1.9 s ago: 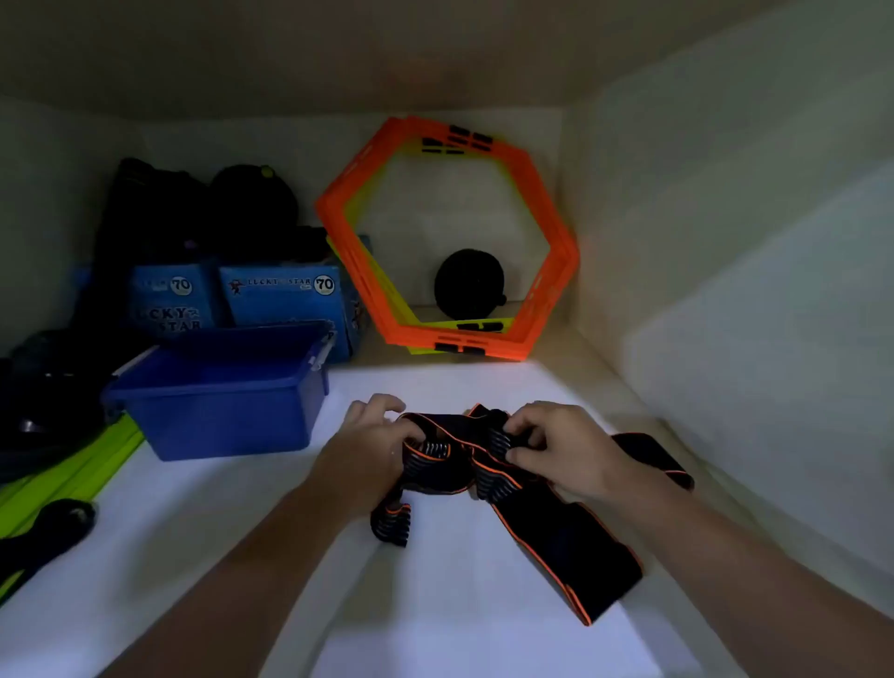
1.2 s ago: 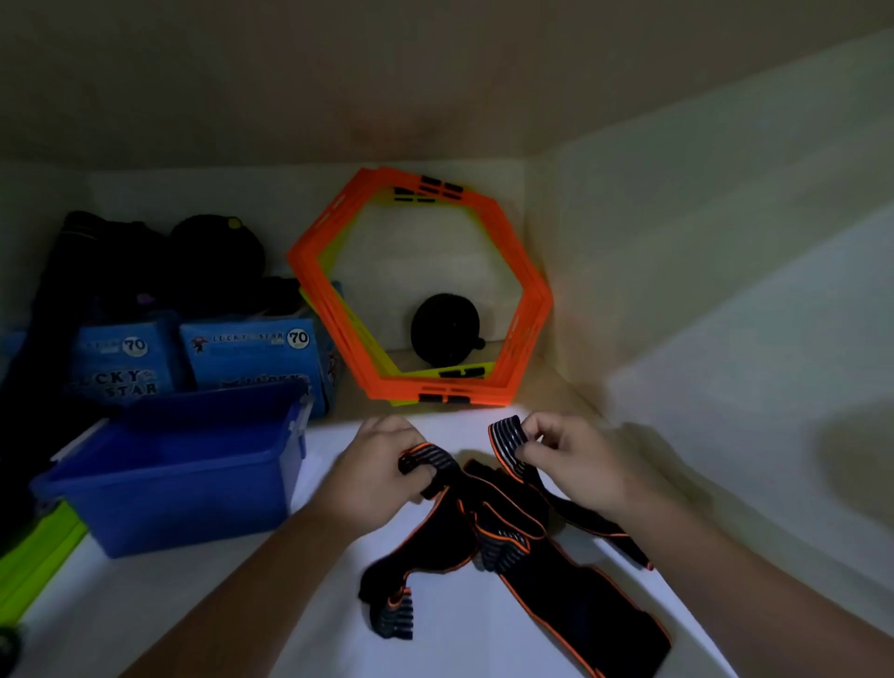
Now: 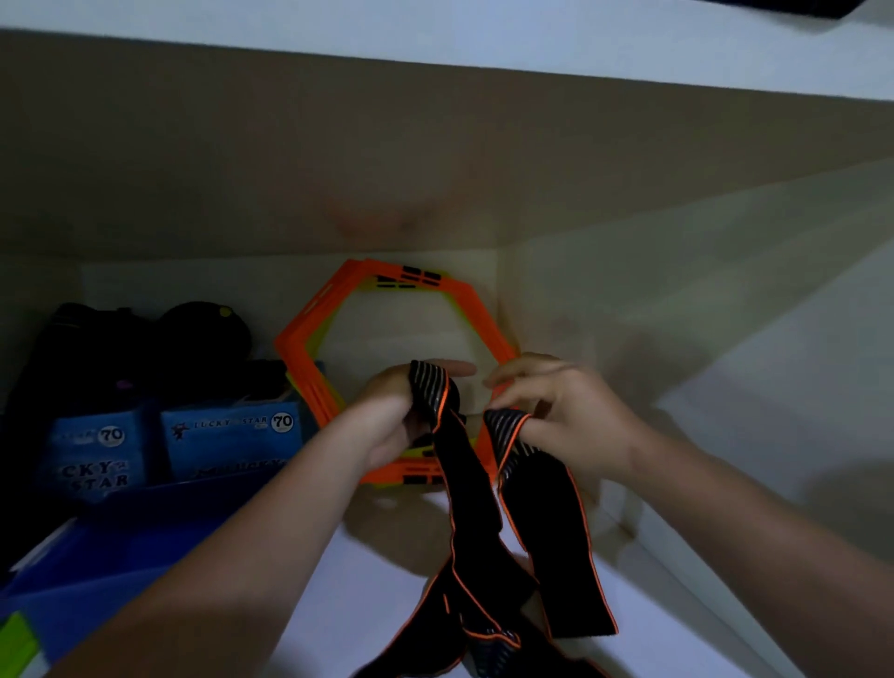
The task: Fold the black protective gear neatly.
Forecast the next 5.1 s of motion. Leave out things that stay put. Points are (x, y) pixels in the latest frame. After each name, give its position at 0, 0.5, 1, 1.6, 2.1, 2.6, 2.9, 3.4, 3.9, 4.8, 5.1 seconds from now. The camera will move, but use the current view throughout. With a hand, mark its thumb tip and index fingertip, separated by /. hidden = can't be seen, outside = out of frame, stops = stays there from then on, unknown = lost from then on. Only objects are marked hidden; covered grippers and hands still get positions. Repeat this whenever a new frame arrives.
black wrap pair with orange trim: (534, 514) (519, 510) (503, 484) (510, 476) (494, 467) (502, 466) (504, 443) (456, 466) (334, 563) outside outside
black wrap pair with orange trim: (440, 640) (440, 640) (440, 640) (440, 640) (440, 640) (440, 640) (440, 640) (440, 640) (440, 640) (440, 640) (345, 669)
left hand: (431, 381)/(462, 376) (474, 415)/(491, 398) (469, 378)/(484, 353) (487, 390)/(490, 330) (471, 351)/(491, 326) (475, 330)/(488, 306) (496, 345)/(535, 346) (450, 415)/(528, 404) (316, 614)/(372, 597) outside outside
right hand: (511, 420)/(491, 413) (501, 410)/(490, 400) (491, 371)/(511, 350) (488, 359)/(502, 349) (501, 345)/(511, 348) (490, 325)/(490, 317) (488, 278)/(493, 282) (454, 266)/(464, 278) (355, 361)/(364, 371) (322, 548)/(361, 548) (339, 655)/(360, 635)

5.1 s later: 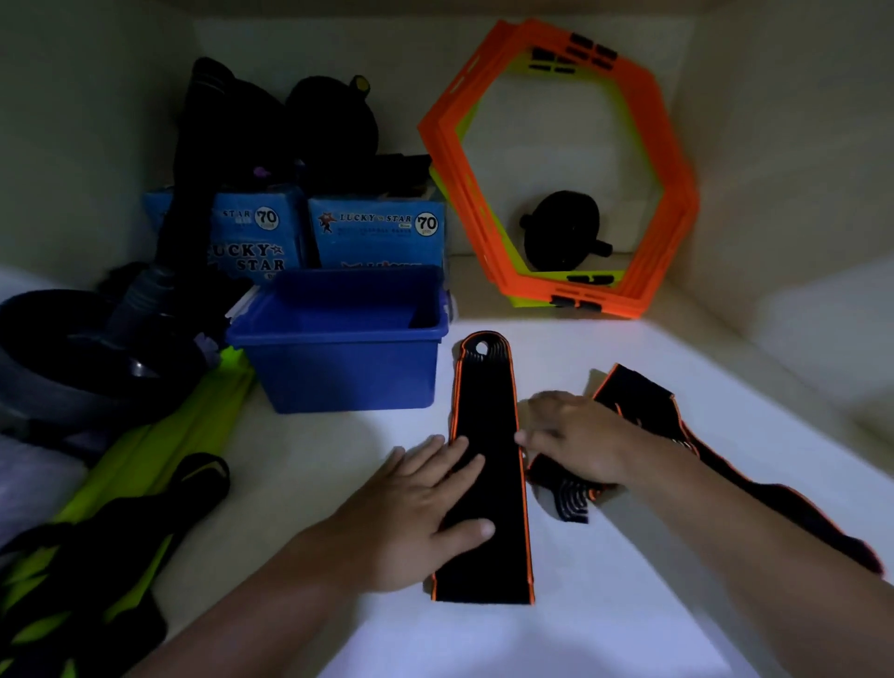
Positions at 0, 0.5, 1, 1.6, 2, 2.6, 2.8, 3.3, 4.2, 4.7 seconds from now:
black wrap pair with orange trim: (486, 468) (558, 426) (567, 423) (572, 437) (560, 429) (584, 438) (584, 439) (580, 435) (576, 424) (569, 398)
black wrap pair with orange trim: (657, 433) (750, 422) (813, 445) stops
left hand: (488, 523)/(484, 450) (568, 467)/(544, 413) (547, 521)/(570, 455) (545, 458)/(540, 461) (550, 497)/(556, 445) (568, 454)/(576, 436) (558, 444)/(558, 443) (564, 456)/(573, 428) (549, 403)/(543, 413) (551, 397)/(559, 382)
right hand: (518, 434)/(528, 423) (637, 425)/(634, 387) (612, 534)/(574, 456) (599, 452)/(586, 428) (578, 461)/(597, 431) (611, 457)/(605, 454) (601, 444)/(638, 465) (598, 454)/(588, 435) (600, 407)/(607, 427) (592, 390)/(596, 397)

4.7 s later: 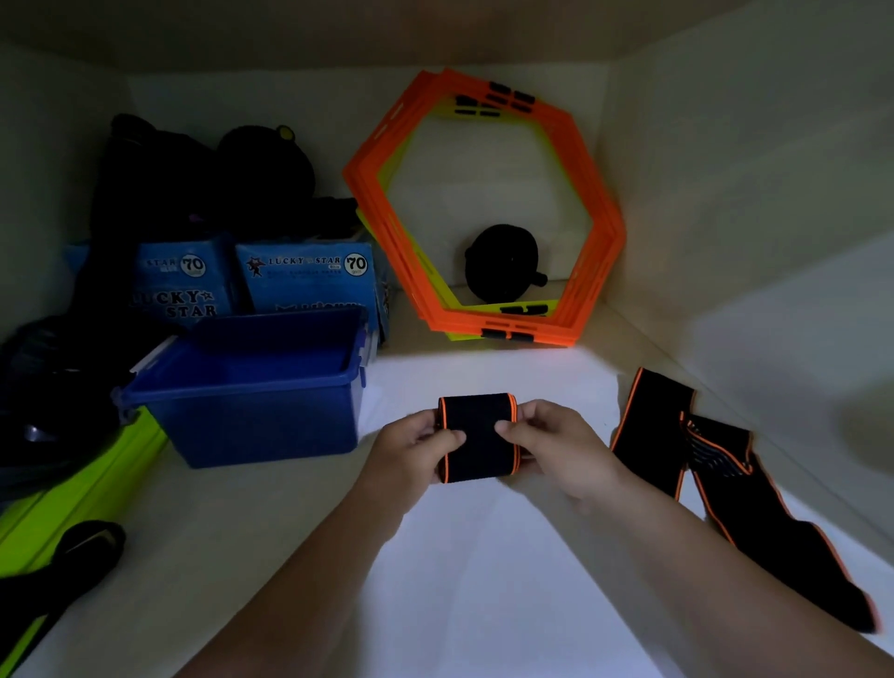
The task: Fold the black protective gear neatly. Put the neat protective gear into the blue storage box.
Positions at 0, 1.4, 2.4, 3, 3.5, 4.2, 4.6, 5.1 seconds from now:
black wrap pair with orange trim: (478, 436) outside outside outside outside (867, 473) stops
black wrap pair with orange trim: (712, 461) (723, 476) (562, 420) (562, 420) (562, 420) (541, 408) (535, 422) (568, 393)
left hand: (457, 437)/(468, 421) (836, 547)/(805, 483) (875, 491)/(862, 453) (827, 517)/(814, 523) (839, 499)/(806, 477) (490, 433)/(494, 437) (492, 481)/(476, 470) (498, 319)/(508, 333)
right hand: (500, 427)/(507, 433) outside outside (844, 567)/outside (849, 537)/outside (558, 430)/(550, 415) (564, 418)/(554, 423) (596, 325)/(593, 334)

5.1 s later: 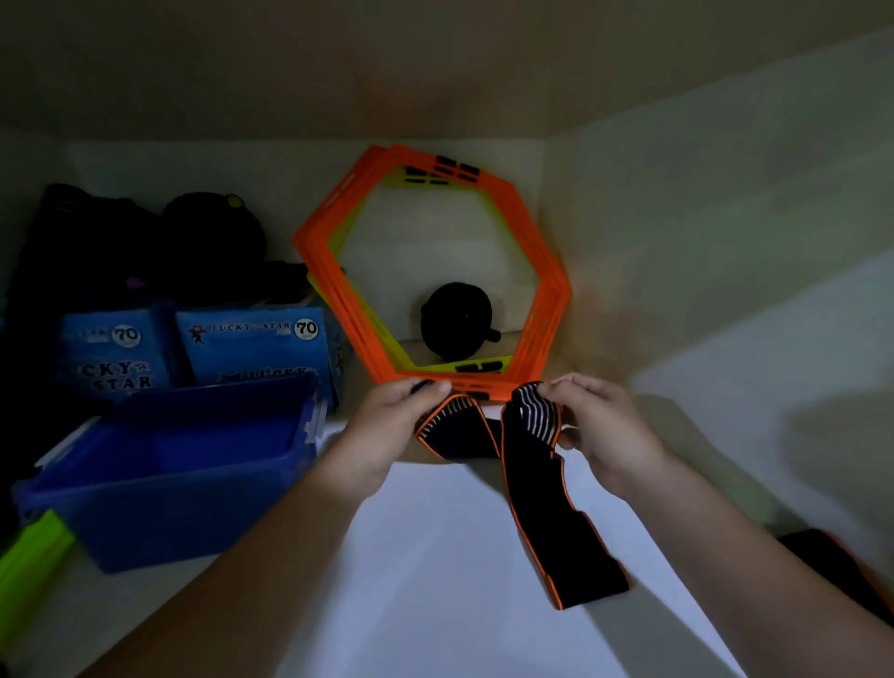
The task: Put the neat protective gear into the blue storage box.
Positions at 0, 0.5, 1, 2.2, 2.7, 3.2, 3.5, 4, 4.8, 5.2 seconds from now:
black wrap pair with orange trim: (517, 468) (535, 412) (481, 386) (474, 396) (491, 410) (491, 489) (489, 541) (487, 544) (484, 551) (491, 560)
left hand: (447, 389)/(457, 403) (457, 264)/(462, 287) (469, 183)/(499, 227) (454, 241)/(478, 223) (490, 330)/(554, 320) (496, 496)/(539, 502) (483, 549)/(493, 527) (476, 528)/(465, 463) (421, 644)/(474, 568) (464, 618)/(472, 620)
right hand: (543, 392)/(540, 401) (558, 308)/(522, 284) (513, 226)/(511, 229) (470, 236)/(490, 222) (489, 208)/(503, 214) (499, 316)/(508, 314) (486, 392)/(501, 385) (488, 426)/(498, 417) outside/(504, 569) (537, 622)/(519, 608)

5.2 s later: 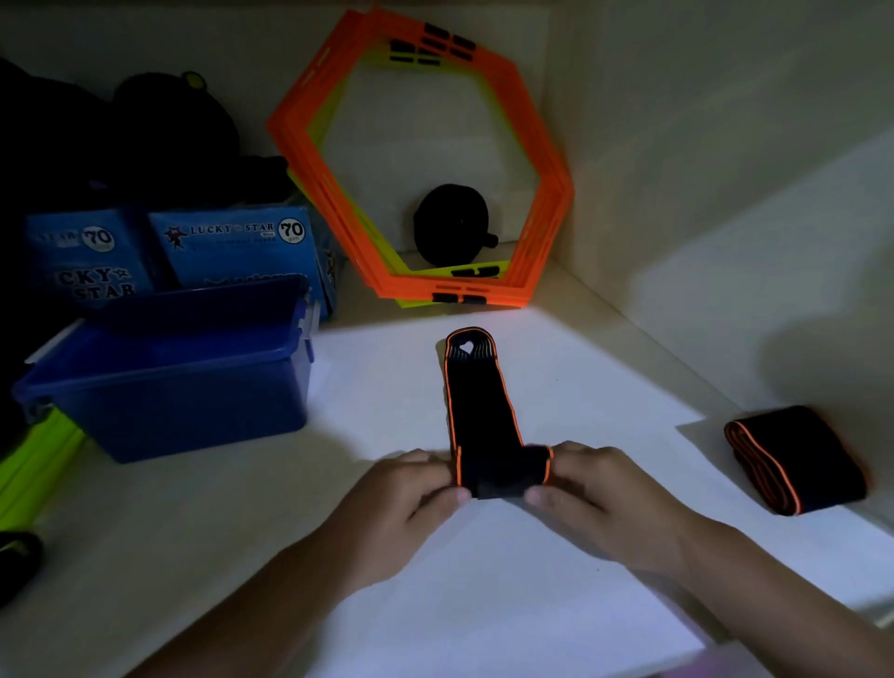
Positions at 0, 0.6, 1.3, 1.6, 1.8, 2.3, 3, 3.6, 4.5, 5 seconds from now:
black wrap pair with orange trim: (489, 433) (483, 419) (500, 425) (509, 430) (512, 430) (508, 430) (512, 426) (507, 433) (518, 426) (559, 381)
left hand: (463, 486)/(470, 490) (467, 453)/(463, 428) (478, 461)/(488, 434) (481, 451)/(490, 452) (479, 435)/(469, 461) (467, 471)/(497, 425) (476, 420)/(482, 401) (513, 446)/(478, 451) (497, 458)/(530, 396) (524, 387)/(521, 344)
right hand: (532, 488)/(515, 479) (519, 445)/(519, 442) (534, 490)/(530, 458) (537, 451)/(554, 471) (536, 440)/(571, 471) (536, 454)/(516, 429) (547, 405)/(546, 435) (541, 423)/(521, 393) (515, 460)/(503, 401) (576, 372)/(558, 372)

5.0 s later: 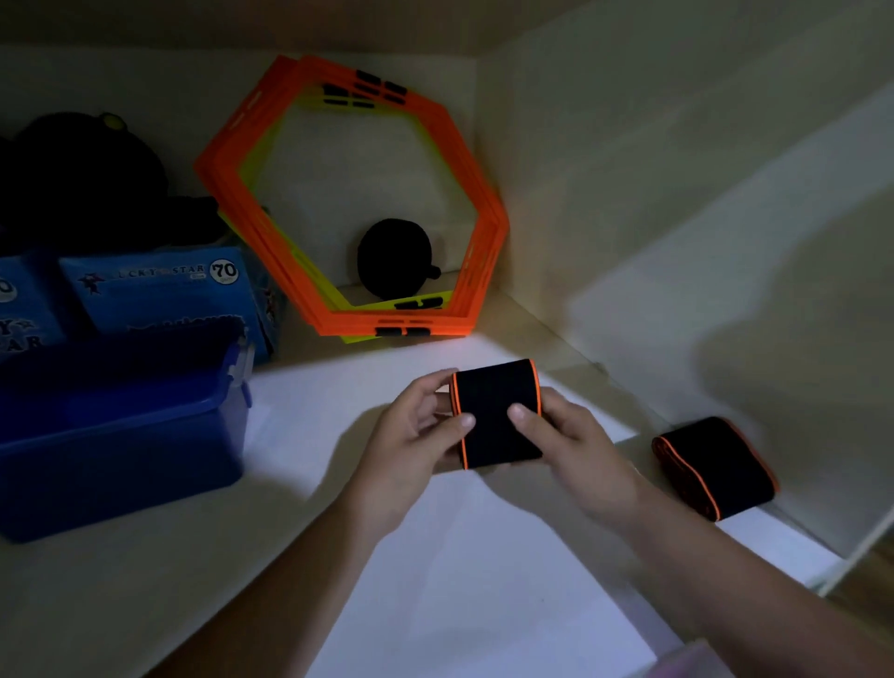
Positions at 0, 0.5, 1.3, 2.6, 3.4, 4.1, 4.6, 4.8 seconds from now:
black wrap pair with orange trim: (497, 412) (619, 392) (638, 411) hidden hidden (689, 431) (689, 431) hidden
blue plastic storage box: (115, 426) (115, 426) (115, 426) (70, 438) (217, 422) (353, 495) (365, 508) (349, 501)
left hand: (465, 420)/(459, 378) (595, 393)/(586, 378) (605, 384)/(581, 372) outside/(30, 395) (120, 442)/(164, 423) (244, 553)/(275, 512) (315, 512)/(320, 471) (453, 453)/(440, 409)
right hand: (512, 403)/(496, 403) (628, 369)/(651, 379) (636, 370)/(659, 373) (156, 412)/(151, 363) (315, 399)/(320, 410) (469, 468)/(465, 475) (497, 452)/(491, 440) (550, 425)/(546, 410)

